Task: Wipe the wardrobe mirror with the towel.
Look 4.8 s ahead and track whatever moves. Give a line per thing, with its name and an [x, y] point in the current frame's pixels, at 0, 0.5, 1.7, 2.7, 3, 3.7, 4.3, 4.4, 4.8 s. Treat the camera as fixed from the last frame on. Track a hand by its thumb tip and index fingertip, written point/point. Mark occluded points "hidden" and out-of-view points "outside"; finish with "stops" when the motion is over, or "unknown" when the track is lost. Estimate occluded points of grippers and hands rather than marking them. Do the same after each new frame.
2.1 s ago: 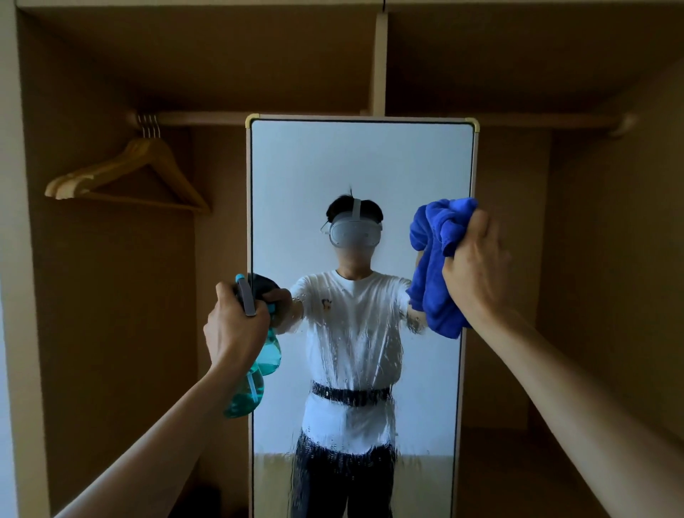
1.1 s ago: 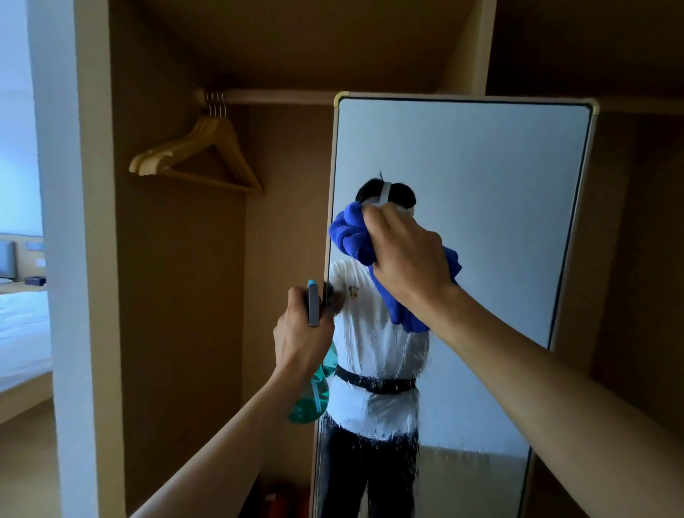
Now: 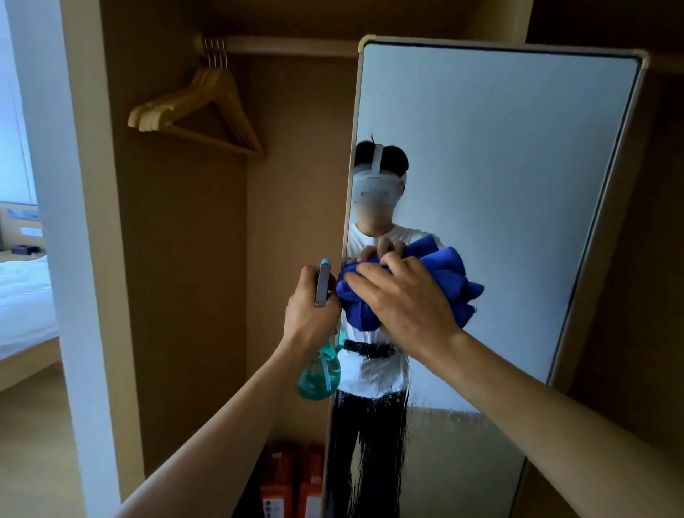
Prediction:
blue towel: [422, 286] [434, 224] [464, 267] [501, 298] [539, 244] [553, 297] [586, 264] [579, 291] [564, 311]
teal spray bottle: [320, 335] [317, 349] [335, 348] [350, 351] [350, 354] [349, 356] stops
left hand: [334, 296]/[332, 286] [329, 312]/[332, 299] [339, 309]/[332, 296] [353, 316]/[344, 299] [354, 316]/[342, 298] [354, 320]/[342, 305] stops
right hand: [382, 287]/[358, 276] [395, 230]/[373, 207] [429, 274]/[407, 247] [466, 298]/[442, 277] [498, 243]/[480, 217] [512, 301]/[495, 274] [541, 273]/[531, 240] [536, 296]/[526, 263] [567, 299]/[553, 265]

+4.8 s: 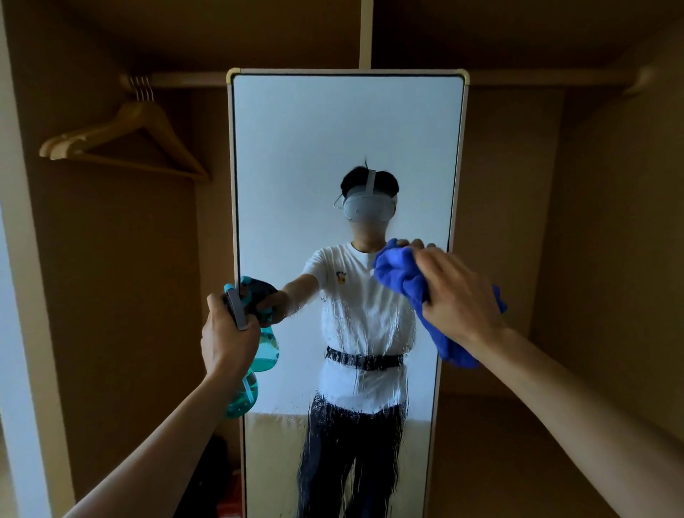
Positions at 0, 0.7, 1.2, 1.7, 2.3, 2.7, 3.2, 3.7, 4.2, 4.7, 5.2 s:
blue towel: [427, 299] [425, 278] [380, 277] [282, 284] [244, 287] [304, 285] [386, 289] [432, 295] [375, 298] [310, 289] [291, 285]
teal spray bottle: [239, 355] [235, 344] [231, 344] [221, 346] [219, 347] [230, 347] [235, 352] [237, 353] [231, 356] [220, 365] [215, 375]
left hand: [247, 321]/[234, 305] [242, 307]/[230, 292] [238, 306]/[229, 296] [232, 309]/[228, 301] [232, 302]/[227, 303] [243, 296]/[231, 299] [247, 303]/[232, 302] [248, 306]/[232, 303] [241, 315]/[230, 304] [234, 331]/[228, 321] [230, 345]/[226, 332]
right hand: [431, 288]/[415, 257] [440, 266]/[453, 242] [396, 268]/[403, 240] [291, 267]/[293, 242] [261, 272]/[266, 252] [317, 273]/[320, 243] [396, 270]/[402, 249] [451, 280]/[460, 262] [382, 288]/[382, 261] [296, 292]/[281, 264] [274, 286]/[251, 261]

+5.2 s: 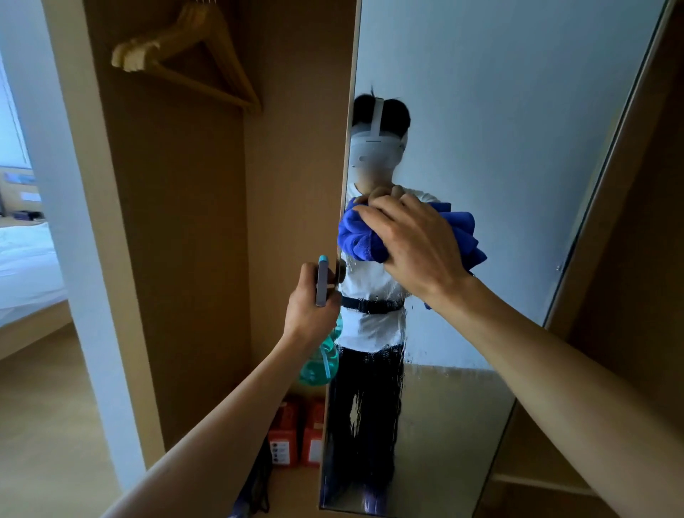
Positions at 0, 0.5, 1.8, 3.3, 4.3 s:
blue towel: [411, 237] [398, 287] [421, 269] [469, 314] [503, 315]
teal spray bottle: [320, 326] [314, 336] [322, 348] [336, 343] [341, 348]
left hand: [331, 295]/[329, 282] [328, 300]/[328, 289] [338, 296]/[331, 300] [344, 303]/[335, 298] [346, 314]/[337, 300]
right hand: [390, 237]/[367, 208] [375, 285]/[352, 265] [393, 265]/[376, 242] [438, 307]/[417, 294] [474, 308]/[450, 292]

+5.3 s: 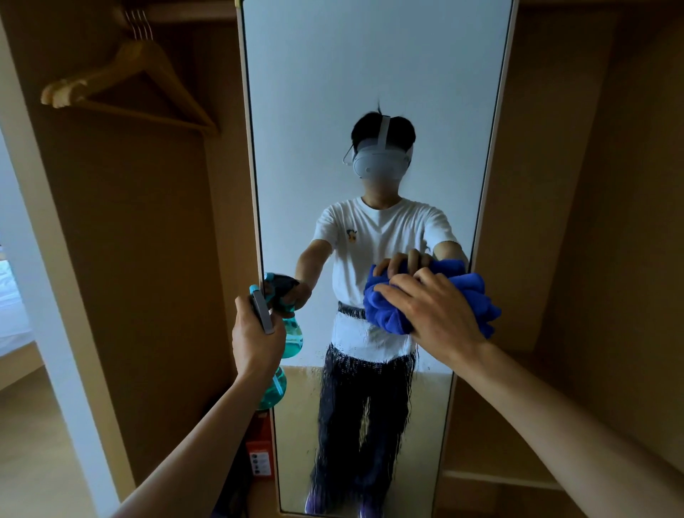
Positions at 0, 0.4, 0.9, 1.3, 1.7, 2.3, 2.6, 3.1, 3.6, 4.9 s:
blue towel: [432, 305] [458, 258] [459, 290] [477, 262] [467, 310] [451, 298] [435, 299] [352, 300] [275, 301] [445, 300]
teal spray bottle: [265, 350] [268, 351] [268, 352] [267, 352] [267, 353] [264, 349] [264, 348] [259, 349] [250, 352] [260, 360]
left hand: [271, 319]/[261, 306] [274, 320]/[262, 307] [276, 321]/[262, 305] [274, 321]/[261, 306] [273, 323]/[261, 307] [268, 315]/[256, 303] [267, 316]/[257, 306] [263, 320]/[255, 309] [260, 305]/[253, 311] [269, 309]/[256, 315]
right hand: [402, 304]/[384, 281] [427, 262]/[411, 234] [428, 292]/[408, 267] [444, 259]/[427, 236] [449, 313]/[433, 287] [463, 283]/[477, 268] [448, 280]/[461, 266] [360, 286]/[369, 258] [277, 290]/[289, 265] [458, 286]/[473, 271]

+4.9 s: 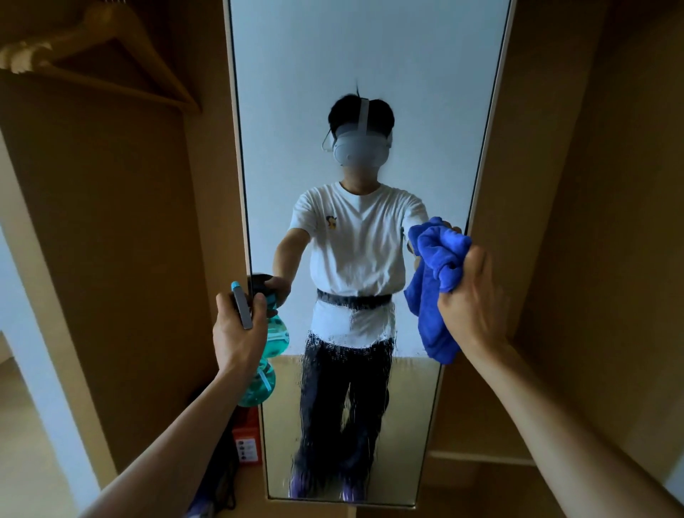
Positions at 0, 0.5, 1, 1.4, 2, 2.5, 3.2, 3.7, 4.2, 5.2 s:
blue towel: [437, 286] [403, 286] [319, 291] [302, 288] [305, 278] [303, 316] [300, 293] [303, 338] [317, 295] [342, 303]
teal spray bottle: [249, 348] [249, 348] [242, 350] [237, 352] [232, 362] [228, 366] [227, 372] [224, 375] [230, 378] [248, 371]
left hand: [258, 296]/[244, 302] [257, 295]/[243, 304] [253, 301]/[243, 308] [251, 318]/[245, 309] [244, 333]/[243, 321] [243, 333]/[244, 323] [245, 337]/[244, 328] [243, 341]/[245, 331] [252, 334]/[244, 334] [260, 332]/[248, 330]
right hand: [451, 272]/[466, 258] [414, 269]/[427, 253] [327, 285]/[324, 255] [292, 290]/[274, 260] [285, 284]/[263, 262] [281, 322]/[263, 299] [283, 295]/[266, 267] [281, 340]/[262, 318] [297, 301]/[280, 273] [321, 303]/[302, 281]

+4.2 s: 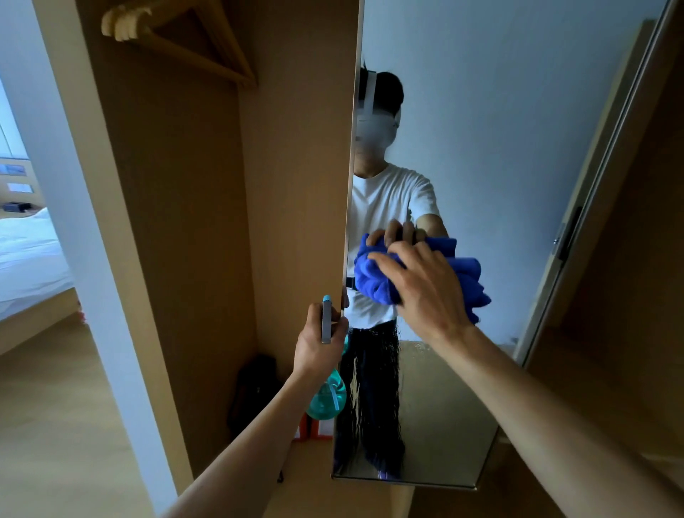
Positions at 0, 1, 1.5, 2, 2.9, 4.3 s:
blue towel: [421, 282] [445, 291] [457, 289] [466, 300] [481, 331] [548, 275]
teal spray bottle: [326, 362] [343, 356] [349, 345] [352, 348] [355, 351] [358, 356]
left hand: [345, 319]/[336, 319] [351, 317]/[341, 315] [354, 307]/[342, 305] [356, 311]/[345, 307] [358, 320]/[349, 309] [361, 330]/[355, 318]
right hand: [397, 288]/[382, 259] [421, 291]/[402, 267] [430, 295]/[415, 265] [441, 303]/[425, 278] [457, 325]/[438, 310] [515, 277]/[501, 250]

